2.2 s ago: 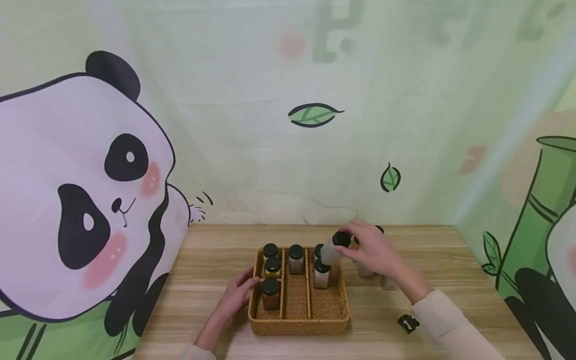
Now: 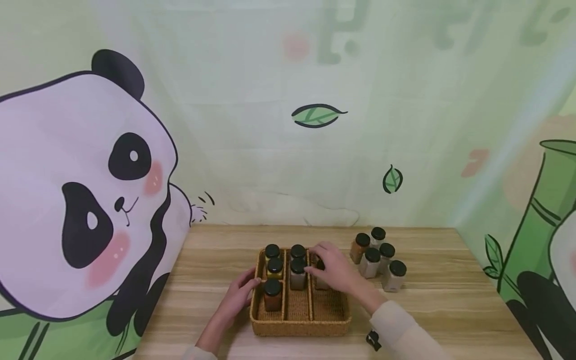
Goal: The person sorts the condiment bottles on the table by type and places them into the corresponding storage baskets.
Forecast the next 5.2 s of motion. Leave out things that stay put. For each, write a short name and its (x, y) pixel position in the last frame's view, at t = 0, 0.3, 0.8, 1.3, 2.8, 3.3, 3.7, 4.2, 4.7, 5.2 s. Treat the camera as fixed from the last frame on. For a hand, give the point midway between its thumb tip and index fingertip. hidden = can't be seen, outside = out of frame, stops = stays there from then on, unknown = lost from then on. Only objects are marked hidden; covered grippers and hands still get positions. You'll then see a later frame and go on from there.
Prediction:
black-lidded jar of gray-beige spice: (394, 276) (394, 276) (393, 276) (394, 276) (321, 276) (302, 287) (299, 289) stops
right hand: (303, 254) (339, 246) (381, 258) (383, 262) (320, 258) (296, 272) (292, 274) (291, 276) (324, 256) (363, 243)

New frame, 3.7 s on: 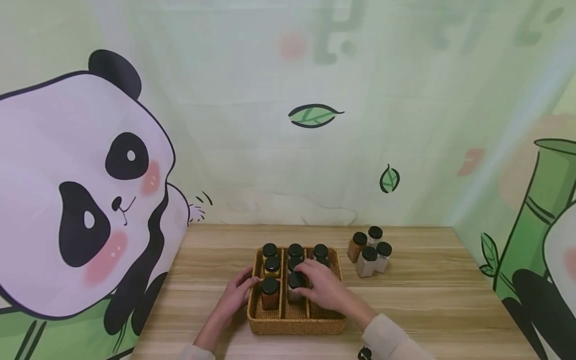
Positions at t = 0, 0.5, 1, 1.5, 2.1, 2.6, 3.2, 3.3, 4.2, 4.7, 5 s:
black-lidded jar of gray-beige spice: (366, 262) (366, 262) (366, 262) (366, 262) (361, 263) (358, 277) (344, 266) (337, 270) (302, 297) (299, 305) (296, 306)
right hand: (290, 273) (289, 275) (321, 255) (360, 242) (356, 250) (351, 262) (340, 250) (334, 253) (297, 278) (289, 293) (289, 294)

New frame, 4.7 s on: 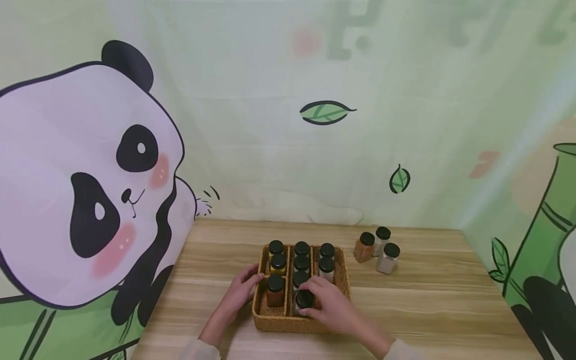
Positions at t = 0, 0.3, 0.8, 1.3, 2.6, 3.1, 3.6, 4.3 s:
black-lidded jar of white seasoning: (388, 258) (388, 258) (388, 258) (388, 258) (386, 255) (365, 262) (343, 279) (329, 286)
right hand: (295, 291) (294, 292) (350, 252) (377, 240) (378, 243) (358, 250) (335, 265) (320, 271)

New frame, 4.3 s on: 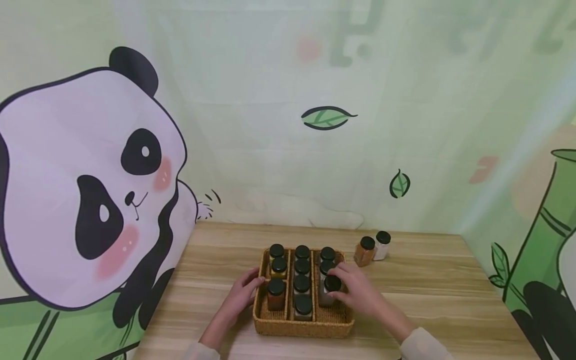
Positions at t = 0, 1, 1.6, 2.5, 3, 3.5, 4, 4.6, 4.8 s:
black-lidded jar of white seasoning: (382, 245) (382, 245) (382, 246) (381, 247) (385, 257) (386, 257) (379, 262) (362, 280) (353, 289)
right hand: (321, 275) (331, 270) (367, 234) (368, 234) (373, 241) (376, 244) (369, 249) (353, 265) (345, 272)

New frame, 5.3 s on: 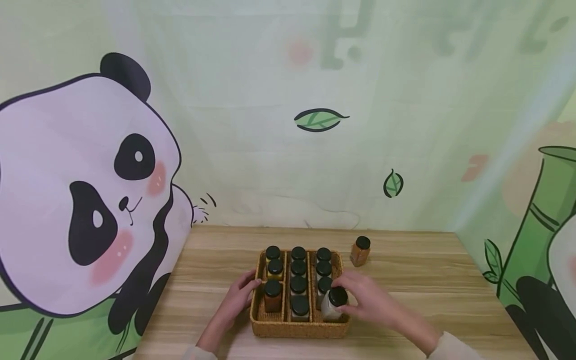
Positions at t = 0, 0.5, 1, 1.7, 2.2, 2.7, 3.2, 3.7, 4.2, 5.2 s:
black-lidded jar of orange-brown spice: (360, 251) (360, 251) (360, 251) (360, 251) (360, 251) (360, 252) (360, 252) (360, 253) (359, 248) (288, 289)
right hand: (327, 288) (321, 294) (319, 295) (325, 288) (348, 242) (350, 234) (350, 237) (352, 238) (351, 235) (285, 271)

